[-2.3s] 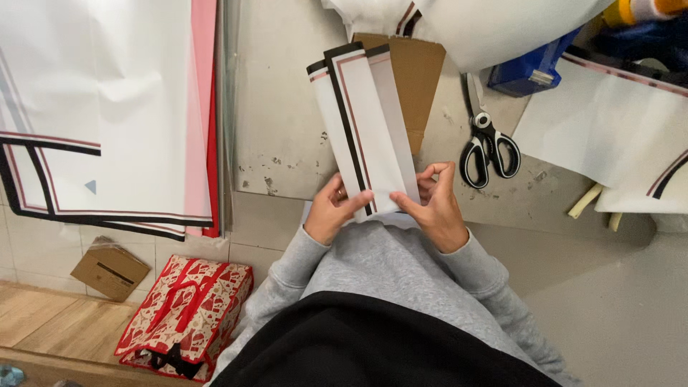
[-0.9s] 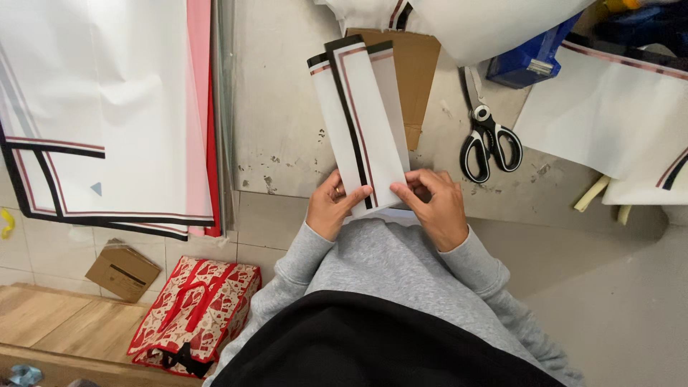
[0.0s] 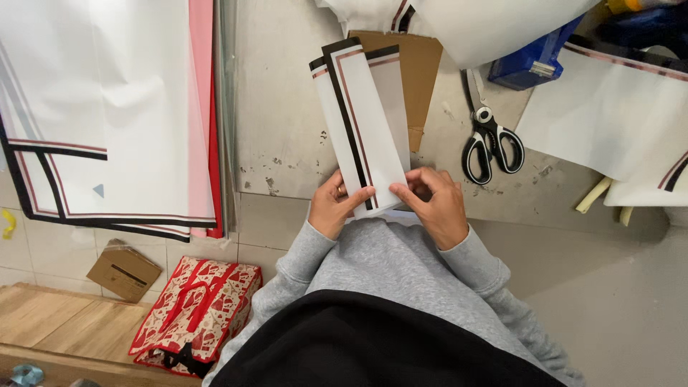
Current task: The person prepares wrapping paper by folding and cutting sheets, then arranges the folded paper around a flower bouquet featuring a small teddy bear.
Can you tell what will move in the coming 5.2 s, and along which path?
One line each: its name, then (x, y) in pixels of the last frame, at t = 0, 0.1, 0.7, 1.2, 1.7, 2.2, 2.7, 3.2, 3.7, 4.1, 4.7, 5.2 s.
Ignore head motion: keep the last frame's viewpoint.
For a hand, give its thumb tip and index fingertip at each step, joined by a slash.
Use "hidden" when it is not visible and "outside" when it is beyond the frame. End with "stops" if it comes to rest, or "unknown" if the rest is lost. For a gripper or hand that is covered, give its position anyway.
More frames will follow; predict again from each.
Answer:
white wrapping sheet with black and pink border: (361, 127) (361, 125) (367, 125) (354, 116) (342, 106) (339, 107) (336, 106) (330, 103) (335, 101) (334, 101) (310, 109) (72, 49)
left hand: (375, 187)/(364, 173) (374, 186)/(362, 172) (379, 189)/(364, 169) (370, 183)/(357, 166) (366, 168)/(352, 155) (365, 168)/(352, 157) (367, 172)/(349, 156) (366, 170)/(347, 156) (369, 172)/(349, 157) (370, 174)/(351, 154) (360, 170)/(338, 153) (188, 115)/(160, 101)
right hand: (389, 187)/(405, 182) (391, 189)/(417, 174) (398, 190)/(427, 174) (568, 75)/(579, 66) (547, 59)/(552, 65) (566, 65)/(561, 65) (518, 101)/(529, 106) (391, 188)/(409, 163) (388, 183)/(414, 173) (383, 180)/(413, 170) (379, 179)/(410, 160) (588, 15)/(633, 6)

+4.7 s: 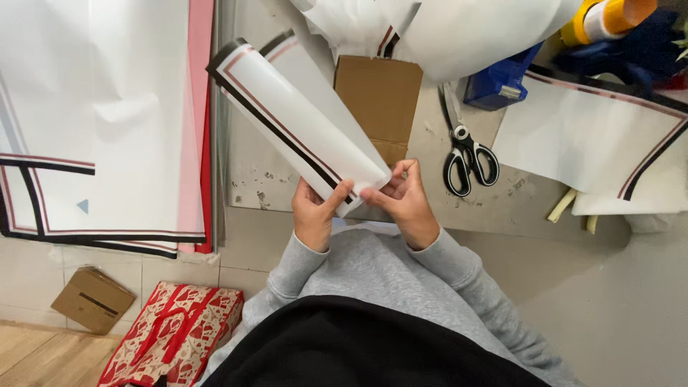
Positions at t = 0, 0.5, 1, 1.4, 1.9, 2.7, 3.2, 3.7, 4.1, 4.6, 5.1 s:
white wrapping sheet with black and pink border: (303, 125) (80, 65) (111, 79) stops
white wrapping sheet with black and pink border: (478, 28) (478, 28) outside hidden (522, 53) (379, 144) (335, 163) (326, 145) (372, 128) (397, 84) (412, 46)
left hand: (349, 184)/(327, 168) (185, 130)/(156, 117) (130, 119)/(121, 127) (386, 155)/(383, 99) (406, 163)/(405, 106) (314, 185)/(330, 186) (335, 192)/(359, 184) (343, 182)/(348, 176) (378, 176)/(381, 166) (400, 186)/(384, 141) (388, 150)/(380, 134)
right hand: (366, 191)/(394, 174) (540, 49)/(575, 43) outside outside (542, 141)/(585, 140) (461, 167)/(476, 177) (364, 209)/(374, 210) (409, 194)/(414, 180) (411, 177)/(421, 144) (413, 159)/(436, 116) (420, 142)/(444, 104)

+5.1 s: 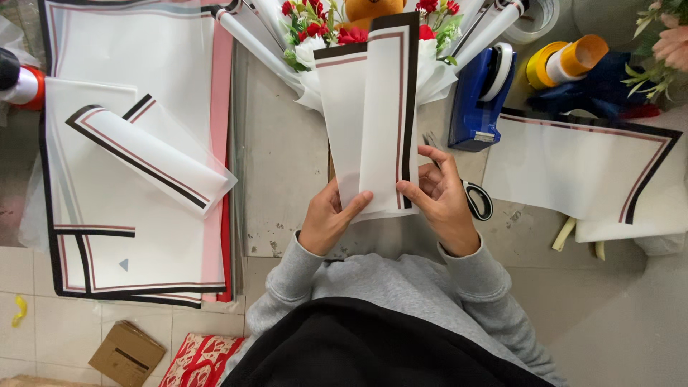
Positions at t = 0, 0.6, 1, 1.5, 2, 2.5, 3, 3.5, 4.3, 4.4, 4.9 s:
white wrapping sheet with black and pink border: (369, 118) (370, 123) (364, 120) (355, 122) (349, 120) (342, 120) (354, 114) (352, 113) (357, 114) (354, 115) (363, 114)
left hand: (373, 194)/(366, 181) (376, 202)/(362, 186) (366, 196)/(355, 187) (361, 194)/(352, 189) (362, 195)/(353, 187) (355, 193)/(347, 186) (355, 189)/(348, 170) (354, 192)/(351, 174) (352, 193)/(321, 169) (354, 196)/(326, 177) (356, 193)/(345, 188)
right hand: (402, 184)/(422, 150) (398, 185)/(419, 148) (388, 183)/(410, 145) (389, 176)/(406, 142) (394, 171)/(406, 142) (384, 177)/(400, 142) (377, 180)/(400, 144) stops

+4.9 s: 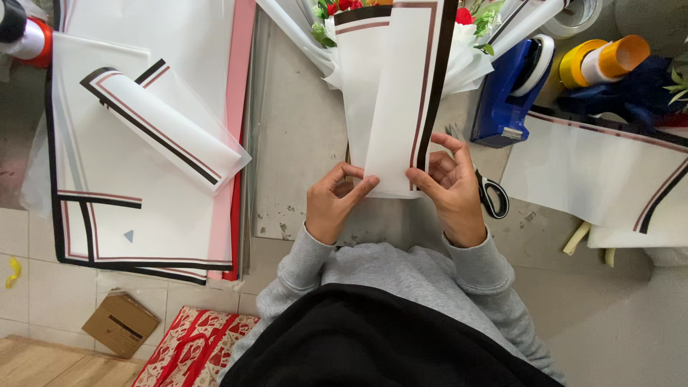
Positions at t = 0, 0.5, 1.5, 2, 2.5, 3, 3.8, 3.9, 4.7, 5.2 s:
white wrapping sheet with black and pink border: (392, 99) (386, 103) (385, 104) (386, 103) (384, 104) (386, 104) (383, 126) (371, 124) (386, 34) (380, 34)
left hand: (376, 182)/(364, 175) (378, 183)/(362, 161) (383, 183)/(362, 179) (380, 181)/(369, 182) (384, 193)/(352, 145) (383, 191)/(376, 165) (365, 194)/(358, 189) (362, 188)/(353, 186) (386, 128)/(388, 123) (387, 120)/(388, 110)
right hand: (405, 172)/(430, 135) (405, 176)/(430, 136) (405, 177)/(428, 139) (406, 175)/(428, 138) (407, 177)/(429, 140) (408, 177)/(433, 140) (513, 124)/(533, 101) (526, 123)/(541, 113) (520, 125)/(525, 119) (514, 139)/(514, 142)

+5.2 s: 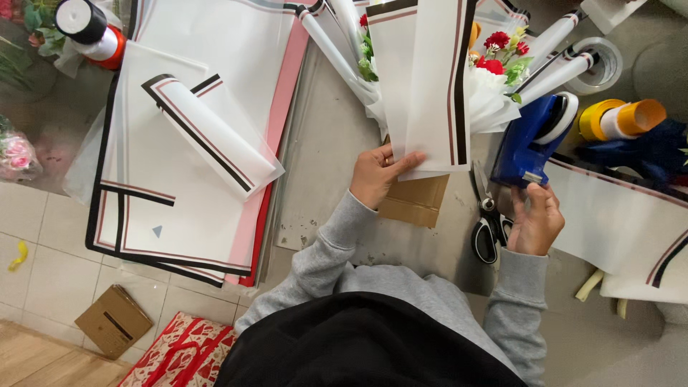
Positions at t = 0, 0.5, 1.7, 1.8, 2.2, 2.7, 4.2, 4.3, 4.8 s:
white wrapping sheet with black and pink border: (212, 133) (212, 133) (212, 133) (212, 133) (212, 133) (212, 133) (287, 161) (289, 154) (368, 163)
white wrapping sheet with black and pink border: (423, 82) (421, 79) (421, 73) (424, 74) (429, 74) (433, 95) (566, 185) stops
left hand: (421, 156)/(421, 147) (418, 155)/(420, 147) (429, 159)/(421, 156) (429, 160)/(421, 156) (432, 163)/(426, 157) (435, 181)/(430, 176) (336, 204)/(289, 188) (342, 217)/(292, 191) (365, 230)/(352, 207)
right hand: (534, 186)/(534, 189) (531, 191)/(532, 190) (446, 167)/(477, 166) (446, 165)/(477, 165) (448, 164)/(477, 168) (474, 216)/(504, 185) (339, 211)/(342, 204) (347, 203)/(356, 199) (382, 225)/(390, 198)

